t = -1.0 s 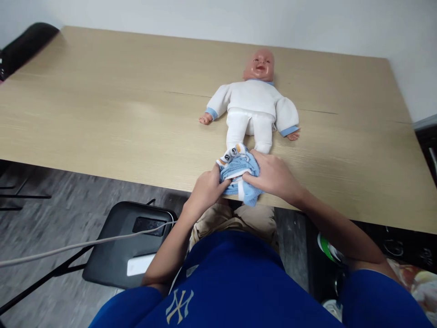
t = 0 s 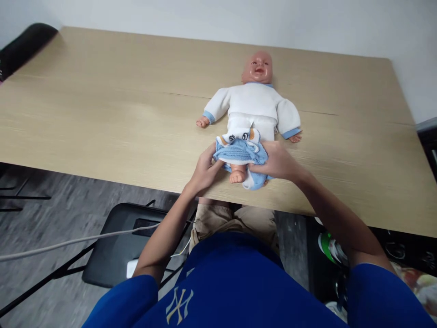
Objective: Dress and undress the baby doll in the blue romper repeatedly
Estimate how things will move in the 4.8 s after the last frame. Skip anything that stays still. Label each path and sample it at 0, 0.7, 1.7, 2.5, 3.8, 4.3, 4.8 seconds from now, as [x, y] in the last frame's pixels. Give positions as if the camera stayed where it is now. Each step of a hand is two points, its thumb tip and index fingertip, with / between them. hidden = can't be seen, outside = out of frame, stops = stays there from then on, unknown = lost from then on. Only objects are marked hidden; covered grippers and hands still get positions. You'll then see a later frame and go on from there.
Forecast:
blue romper with elephant bib: [242, 157] [253, 155] [256, 154] [265, 154] [258, 164] [257, 173] [259, 168]
left hand: [229, 154]/[230, 144] [242, 148]/[239, 121] [265, 154]/[266, 151] [247, 169]/[263, 158] [259, 160]/[263, 157] [251, 173]/[266, 156] [259, 170]/[274, 150]
right hand: [248, 163]/[254, 159] [267, 150]/[261, 138] [270, 170]/[272, 170] [277, 144]/[270, 149] [257, 174]/[262, 162] [268, 188]/[274, 182] [269, 177]/[278, 169]

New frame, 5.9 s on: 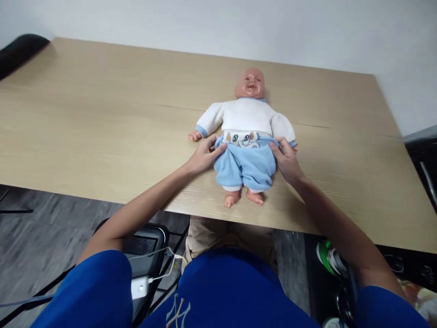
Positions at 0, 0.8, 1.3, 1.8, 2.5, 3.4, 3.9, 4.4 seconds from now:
baby doll in white top: [248, 121] [246, 125] [247, 126] [247, 127] [244, 126] [244, 131] stops
blue romper with elephant bib: [246, 161] [244, 166] [244, 155] stops
left hand: [230, 143]/[223, 147] [227, 155]/[219, 151] [229, 132]/[222, 139] [218, 136]/[218, 138] [216, 129]/[212, 133] [223, 119]/[219, 128] [220, 126]/[217, 133] [218, 120]/[218, 128]

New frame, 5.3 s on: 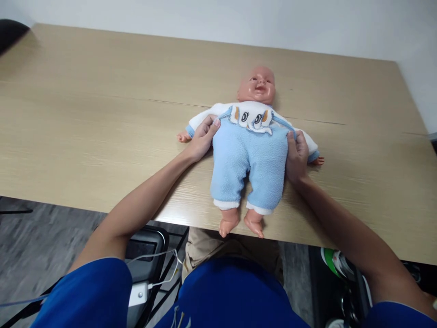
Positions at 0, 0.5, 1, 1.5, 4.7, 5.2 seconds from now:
left hand: [218, 118]/[218, 129] [216, 119]/[216, 123] [216, 119]/[216, 120] [218, 124]/[220, 126] unknown
right hand: [289, 131]/[286, 144] [285, 124]/[291, 134] [245, 95]/[245, 92] [209, 120]/[203, 112] [245, 91]/[251, 104] [247, 105]/[258, 110]

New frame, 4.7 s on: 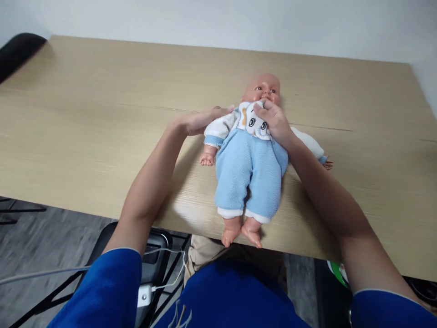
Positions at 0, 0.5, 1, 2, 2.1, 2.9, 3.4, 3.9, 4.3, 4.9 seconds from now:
right hand: [250, 100]/[256, 112] [251, 112]/[262, 117] [287, 141]/[291, 132] [286, 119]/[297, 105] [280, 122]/[289, 109] [298, 124]/[293, 136] unknown

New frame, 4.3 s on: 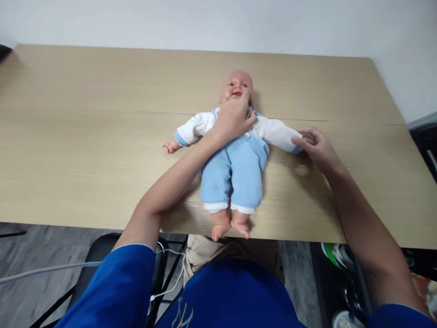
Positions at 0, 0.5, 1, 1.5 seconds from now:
left hand: [253, 114]/[254, 103] [269, 134]/[261, 130] [267, 140]/[261, 136] [261, 135]/[269, 126]
right hand: [289, 138]/[295, 133] [259, 145]/[265, 154] [269, 145]/[276, 138] [280, 149]/[291, 131]

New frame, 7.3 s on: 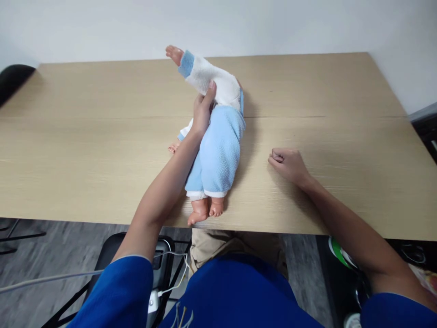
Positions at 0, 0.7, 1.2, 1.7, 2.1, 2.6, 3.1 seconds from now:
baby doll in white top: [224, 123] [236, 134] [236, 133] [234, 128] [265, 164] [243, 293] [231, 281]
blue romper with elephant bib: [220, 149] [235, 160] [234, 155] [231, 150] [266, 198] [253, 268] [259, 262]
left hand: [212, 76]/[222, 89] [275, 128]/[267, 115] [203, 113]/[192, 123] [218, 111]/[218, 117] [223, 177]/[214, 159] unknown
right hand: [273, 160]/[284, 162] [306, 121]/[281, 128] [296, 127]/[292, 132] unknown

